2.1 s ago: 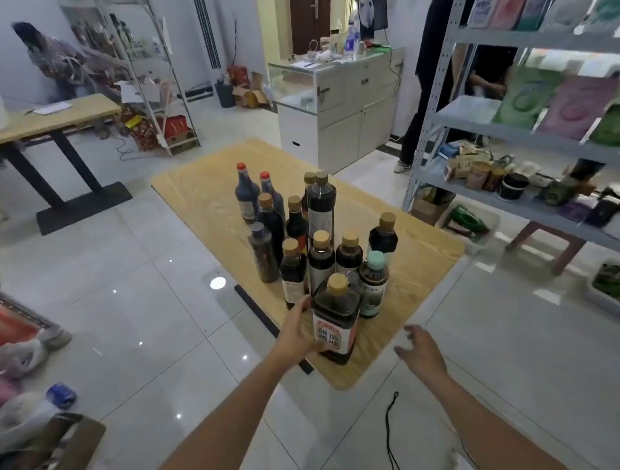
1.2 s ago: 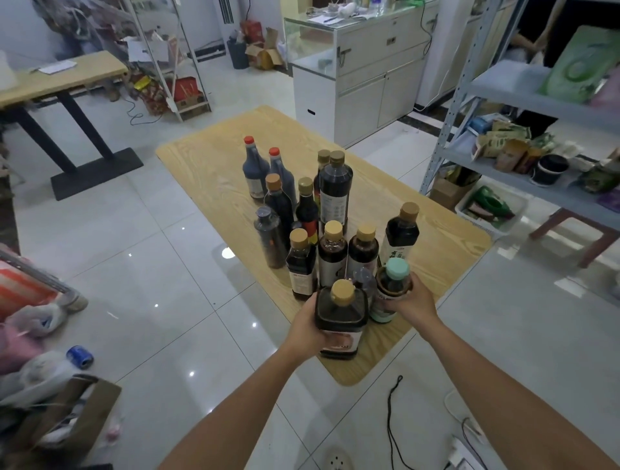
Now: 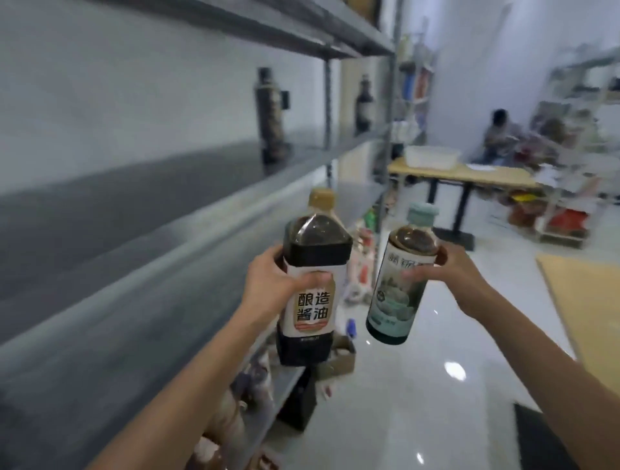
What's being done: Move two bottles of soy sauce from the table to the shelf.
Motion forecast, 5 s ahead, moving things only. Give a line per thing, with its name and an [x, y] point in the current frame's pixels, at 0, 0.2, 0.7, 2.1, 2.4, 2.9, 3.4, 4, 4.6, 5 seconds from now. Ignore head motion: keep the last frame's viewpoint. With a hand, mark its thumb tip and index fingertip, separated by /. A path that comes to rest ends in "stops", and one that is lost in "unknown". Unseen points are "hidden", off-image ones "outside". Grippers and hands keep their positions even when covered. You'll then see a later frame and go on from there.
large square soy sauce bottle with gold cap: [313, 286] [257, 197] [81, 109] [49, 117] stops
soy sauce bottle with mint green cap: [402, 279] [349, 196] [164, 104] [138, 130] stops
square soy sauce bottle with cream label: outside outside outside outside outside outside outside outside [491, 360] [324, 206]
dark cylindrical bottle with gray cap: outside outside outside outside outside outside outside outside [564, 408] [378, 241]
left hand: [329, 283]/[312, 258] [275, 198]/[246, 169] [108, 85]/[43, 58] [120, 248]/[42, 221] [225, 326]/[209, 278] [439, 395]/[432, 350] outside outside [509, 368]/[498, 333] [343, 205]/[324, 178]
right hand: [402, 283]/[400, 254] [351, 197]/[341, 171] [159, 102]/[150, 75] [197, 240]/[196, 201] [273, 292]/[272, 255] [520, 439]/[537, 410] outside outside [556, 436]/[568, 406] [371, 271]/[373, 243]

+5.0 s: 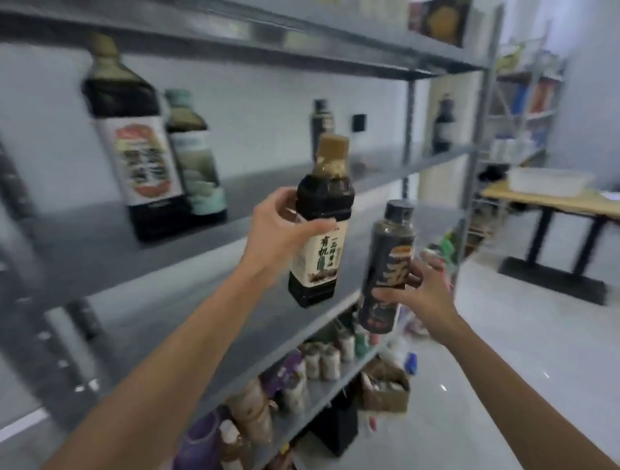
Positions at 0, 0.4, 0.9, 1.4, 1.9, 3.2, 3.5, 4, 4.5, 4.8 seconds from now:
square soy sauce bottle with cream label: [322, 228] [256, 137] [263, 138] [260, 144] [253, 144] hidden hidden hidden hidden [250, 106]
dark cylindrical bottle with gray cap: [387, 268] [310, 155] [292, 142] [285, 150] [283, 152] hidden hidden hidden hidden [273, 105]
round soy sauce bottle with white and red label: outside outside outside outside outside outside outside outside outside [390, 328]
round soy sauce bottle with white and red label: hidden hidden hidden hidden hidden hidden hidden hidden outside [427, 339]
left hand: [333, 228]/[317, 203] [253, 118]/[247, 112] [260, 119]/[243, 112] [265, 143]/[241, 125] [267, 187]/[249, 176] outside outside outside outside/[584, 461] [408, 339]/[388, 306]
right hand: [373, 297]/[381, 270] [298, 177]/[301, 160] [277, 162]/[283, 148] [276, 177]/[277, 158] [282, 195]/[279, 169] outside unknown

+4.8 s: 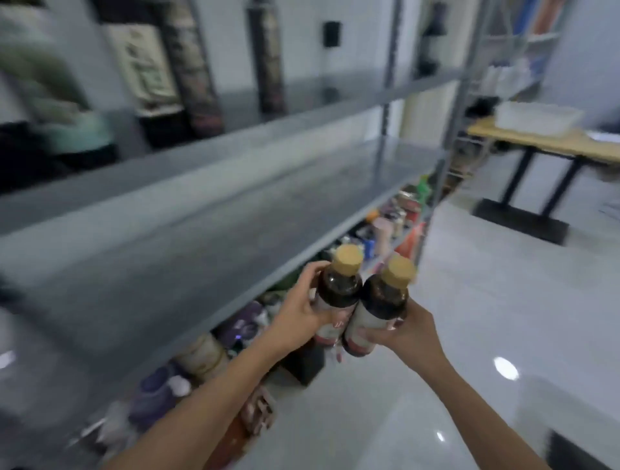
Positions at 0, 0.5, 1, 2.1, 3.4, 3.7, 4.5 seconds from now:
round soy sauce bottle with white and red label: [336, 296] [193, 58] [162, 32] [153, 41] hidden hidden hidden
round soy sauce bottle with white and red label: [378, 307] [255, 60] [213, 34] [203, 40] hidden hidden hidden
left hand: [352, 311]/[335, 271] [215, 70]/[173, 12] [176, 22]/outside [185, 107]/[117, 39] outside/[619, 429] outside outside
right hand: [361, 338]/[373, 304] [240, 103]/[247, 63] [200, 49]/[205, 26] [209, 114]/[211, 83] outside outside unknown

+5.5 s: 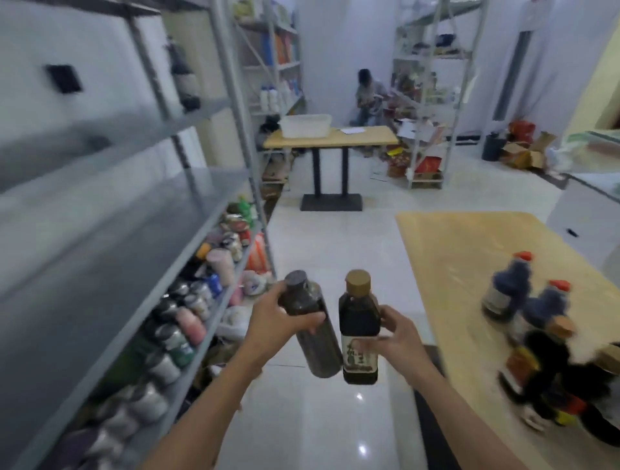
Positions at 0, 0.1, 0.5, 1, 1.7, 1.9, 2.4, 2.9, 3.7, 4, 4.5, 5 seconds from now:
dark cylindrical bottle with gray cap: [312, 325] [254, 304] [11, 203] outside outside outside stops
square soy sauce bottle with cream label: [359, 329] [301, 304] [94, 195] outside outside outside outside stops
tall dark bottle with orange cap and maroon label: [535, 360] [535, 360] [535, 360] [535, 360] [535, 360] [535, 360] [535, 360] [535, 360] [535, 360] [535, 360] [534, 360] [517, 366]
left hand: [324, 318]/[307, 289] [269, 292]/[254, 262] [37, 186]/outside outside outside outside outside [199, 323]/[183, 296] [506, 379]/[494, 331] [556, 370]/[540, 320] [539, 377]/[538, 336] [528, 378]/[511, 348]
right hand: [354, 351]/[361, 320] [298, 326]/[304, 295] [88, 215]/[94, 187] outside outside outside [15, 186]/[2, 164] [233, 302]/[237, 288] [581, 436]/[615, 426] [588, 423]/[617, 413] [539, 411]/[550, 406] [531, 416]/[542, 401]

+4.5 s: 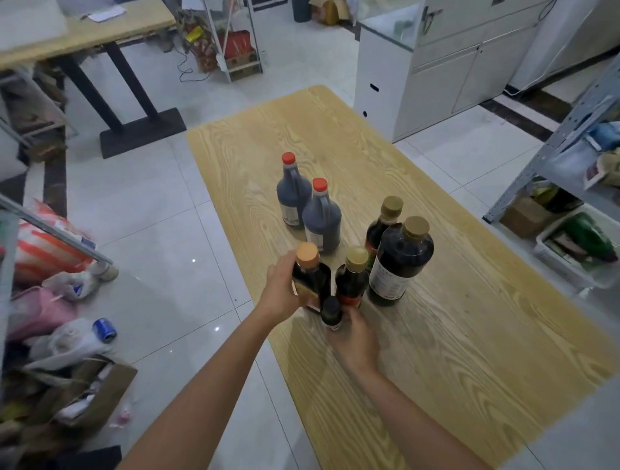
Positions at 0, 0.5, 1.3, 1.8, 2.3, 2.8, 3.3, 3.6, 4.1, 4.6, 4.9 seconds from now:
tall dark bottle with orange cap and maroon label: [311, 279] [296, 296] [268, 330] [132, 359] outside hidden hidden hidden hidden hidden hidden
small dark bottle with black cap: [331, 314] [332, 320] [310, 333] [174, 337] outside hidden hidden hidden outside stops
left hand: [316, 297]/[308, 254] [305, 305]/[289, 278] [281, 319]/[264, 299] [132, 335]/[130, 318] outside unknown
right hand: [325, 326]/[335, 313] [322, 332]/[330, 308] [298, 354]/[301, 321] [164, 362]/[165, 332] outside unknown

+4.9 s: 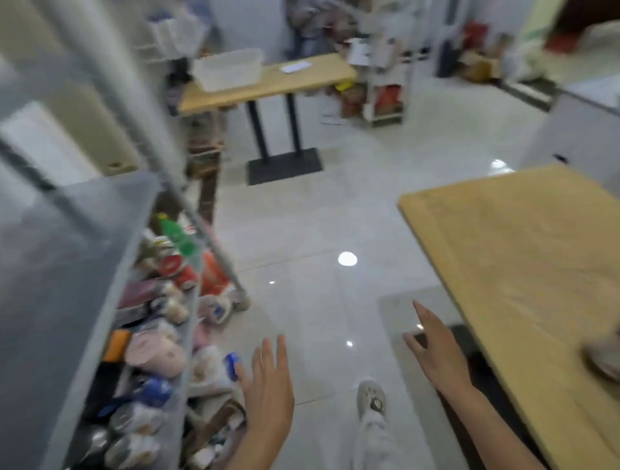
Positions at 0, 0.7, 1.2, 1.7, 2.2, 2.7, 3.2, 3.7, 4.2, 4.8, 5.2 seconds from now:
vinegar jug with red cap and handle: outside outside outside outside outside [496, 377] [175, 285] outside outside outside outside
slim dark bottle with red and yellow label: outside outside outside outside outside [594, 436] [254, 271] outside outside outside outside
left hand: [284, 395]/[276, 341] [616, 411]/[617, 352] outside outside outside [530, 399]/[494, 356] [200, 307]/[159, 260] outside outside outside [69, 291]/outside
right hand: [404, 334]/[416, 301] outside outside outside outside [554, 463]/[568, 436] [246, 317]/[248, 277] outside outside outside [96, 249]/[73, 217]

